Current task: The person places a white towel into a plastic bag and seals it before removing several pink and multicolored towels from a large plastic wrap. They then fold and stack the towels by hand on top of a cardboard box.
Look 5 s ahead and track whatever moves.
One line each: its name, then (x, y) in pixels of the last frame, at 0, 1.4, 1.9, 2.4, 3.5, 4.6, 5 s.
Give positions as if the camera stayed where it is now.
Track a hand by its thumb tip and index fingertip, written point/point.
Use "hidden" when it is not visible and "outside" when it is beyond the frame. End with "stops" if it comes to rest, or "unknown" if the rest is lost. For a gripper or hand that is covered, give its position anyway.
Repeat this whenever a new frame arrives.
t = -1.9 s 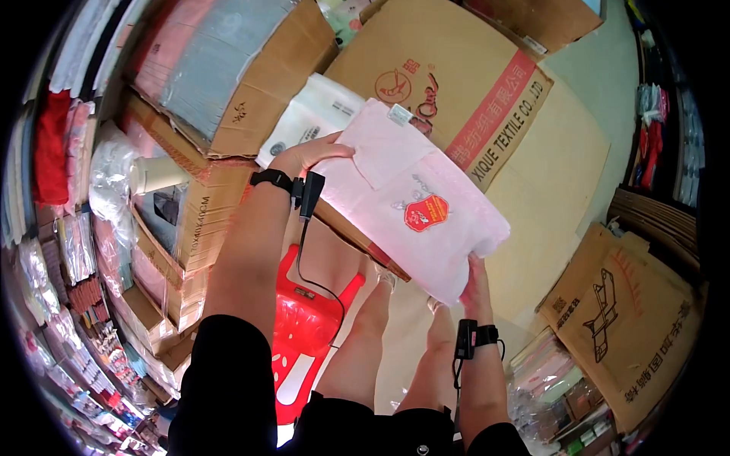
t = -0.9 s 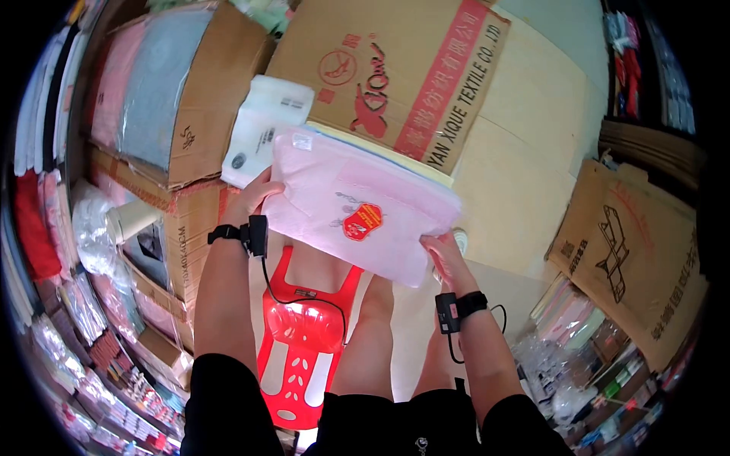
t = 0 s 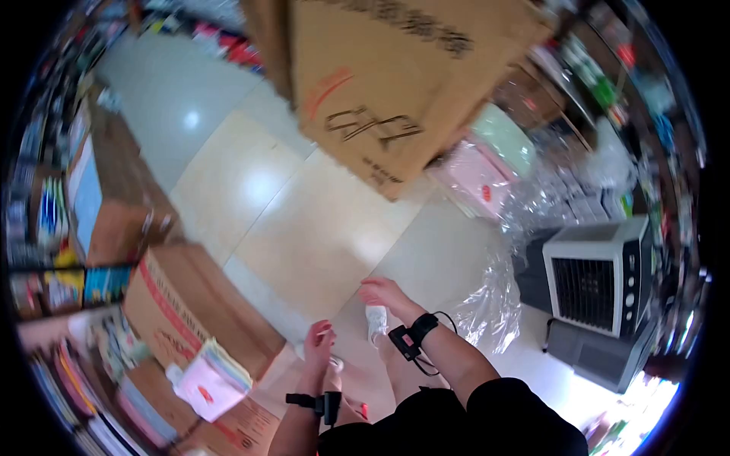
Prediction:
stack of pink, blue and green towels: (502, 139) (502, 139) (502, 139) (502, 139) (515, 138) (536, 129) (533, 133)
clear plastic towel wrap: (502, 139) (502, 139) (502, 139) (502, 139) (518, 137) (541, 131) (538, 135)
left hand: (332, 329)/(327, 318) (500, 189)/(499, 185) (534, 195)/(532, 193) (525, 177)/(526, 173) (512, 122)/(511, 108) (529, 147)/(536, 124) (525, 148)/(535, 124)
right hand: (362, 284)/(359, 282) (520, 178)/(522, 171) (552, 224)/(552, 222) (529, 153)/(529, 144) (530, 173)/(527, 188) (545, 143)/(543, 141) (542, 146)/(540, 149)

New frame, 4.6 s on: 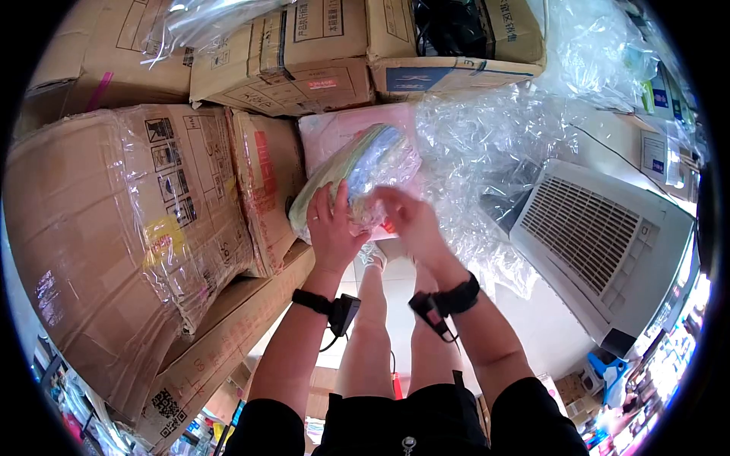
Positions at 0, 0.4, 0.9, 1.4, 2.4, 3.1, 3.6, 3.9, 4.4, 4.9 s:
stack of pink, blue and green towels: (356, 177) (357, 186) (360, 180) (358, 166) (363, 166) (331, 143) (344, 157) (335, 152) (338, 185) (366, 217)
clear plastic towel wrap: (365, 182) (365, 188) (361, 183) (358, 170) (363, 166) (329, 133) (338, 141) (326, 128) (319, 189) (359, 225)
left hand: (368, 222)/(342, 182) (361, 236)/(339, 189) (346, 230)/(317, 192) (346, 205)/(317, 174) (357, 211)/(302, 180) (333, 188)/(318, 175) (290, 127)/(273, 109) (278, 123)/(279, 120) (251, 214)/(259, 205) (293, 270)/(296, 260)
right hand: (389, 199)/(387, 184) (396, 181)/(400, 178) (367, 196)/(369, 192) (357, 207)/(364, 203) (372, 200)/(372, 202) (368, 196)/(372, 190) (417, 183)/(416, 181) (365, 167)/(376, 138) (503, 152)/(507, 133) (390, 252)/(394, 213)

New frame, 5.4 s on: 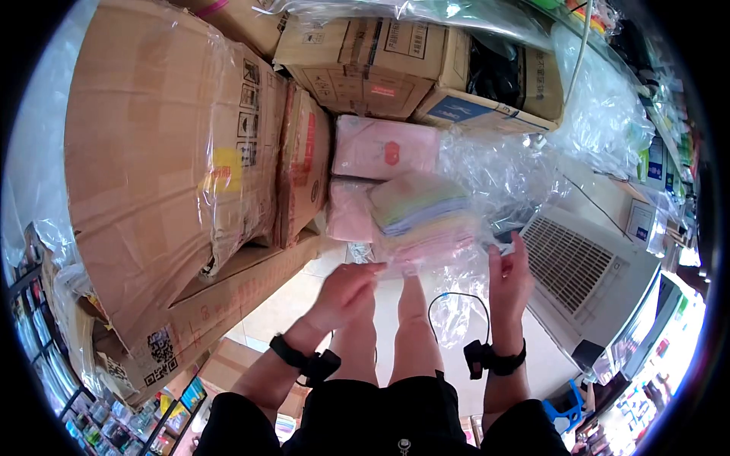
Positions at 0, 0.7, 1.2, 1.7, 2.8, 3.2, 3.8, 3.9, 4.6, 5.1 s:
stack of pink, blue and green towels: (421, 220) (420, 229) (419, 218) (421, 237) (363, 212) (381, 208) (407, 171) stops
clear plastic towel wrap: (421, 230) (422, 244) (426, 230) (443, 245) (382, 219) (401, 210) (406, 172) (406, 172) (403, 201) (401, 219)
left hand: (371, 284)/(376, 275) (366, 308)/(371, 300) (440, 258)/(439, 241) (424, 225)/(420, 224) (386, 254)/(375, 259) (284, 294)/(279, 293) (357, 168)/(355, 156) (383, 193)/(377, 191) (366, 199)/(361, 205) (338, 219)/(328, 228)
right hand: (479, 255)/(495, 245) (479, 279)/(491, 266) (463, 288)/(486, 265) (504, 269)/(509, 262) (465, 207)/(468, 207) (548, 163)/(541, 161) (514, 153)/(512, 146) (485, 169)/(483, 166) (455, 221)/(450, 224) (463, 223)/(468, 227)

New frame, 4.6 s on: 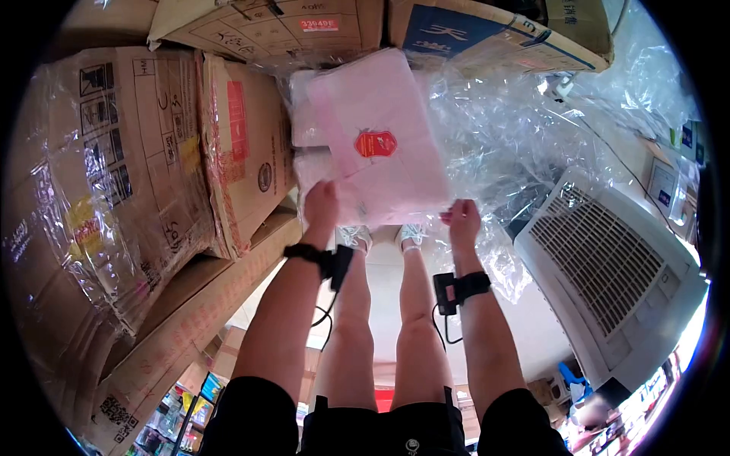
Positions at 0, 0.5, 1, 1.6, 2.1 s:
stack of pink, blue and green towels: (378, 137) (378, 137) (378, 137) (383, 141) (392, 140)
clear plastic towel wrap: (382, 177) (385, 198) (386, 199) (363, 202) (386, 193)
left hand: (331, 179)/(328, 186) (305, 205)/(296, 217) (377, 229)/(373, 224) (337, 212)/(340, 199) (391, 110)/(389, 79)
right hand: (457, 196)/(451, 201) (470, 197)/(476, 200) (405, 226)/(406, 221) (449, 181)/(449, 178) (453, 181)/(435, 179)

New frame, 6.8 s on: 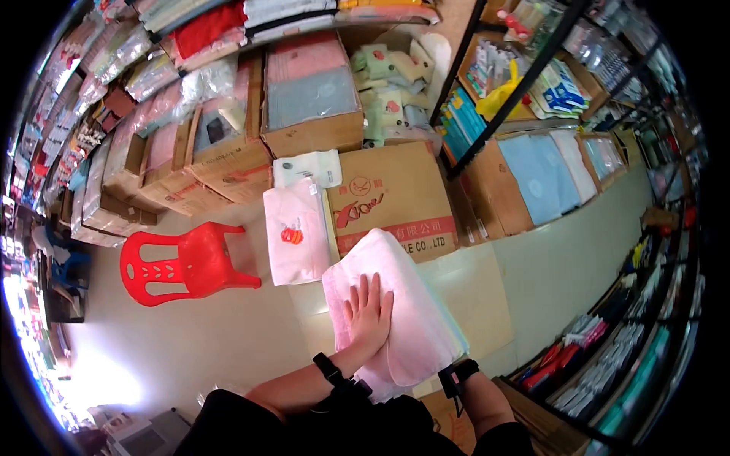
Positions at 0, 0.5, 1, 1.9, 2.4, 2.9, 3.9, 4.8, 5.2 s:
stack of pink, blue and green towels: (391, 310) (396, 240) (399, 233) (404, 223) (375, 216) (342, 221) (351, 240) hidden hidden
left hand: (391, 294)/(375, 272) (376, 248)/(362, 249) (382, 247)/(368, 244) (376, 246)/(376, 249) (382, 272)/(376, 272) (372, 261)/(365, 262) (417, 380)/(418, 383) (388, 441)/(391, 438) outside

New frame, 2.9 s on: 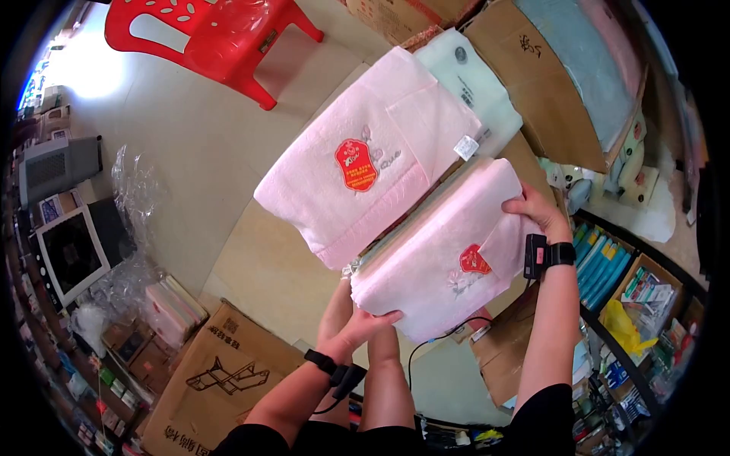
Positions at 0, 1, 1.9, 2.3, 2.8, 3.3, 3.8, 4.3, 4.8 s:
stack of pink, blue and green towels: (445, 251) (422, 310) hidden hidden hidden hidden hidden hidden hidden
clear plastic towel wrap: hidden (165, 314) (165, 314) (165, 314) (165, 314) (165, 312) (164, 327) (150, 323) (166, 296)
left hand: (400, 312)/(392, 285) (293, 387)/(291, 382) (222, 371)/(226, 370) (176, 338)/(178, 338) (154, 320)/(151, 324) (165, 318)/(169, 318) (169, 362)/(169, 365) (144, 348)/(143, 355) (160, 318)/(158, 318)
right hand: (504, 205)/(499, 174) (390, 344)/(387, 317) (177, 307)/(181, 292) (122, 304)/(124, 298) (137, 312)/(137, 303) (141, 304)/(144, 294) (144, 329)/(146, 326) (128, 318)/(127, 315) (156, 296)/(156, 292)

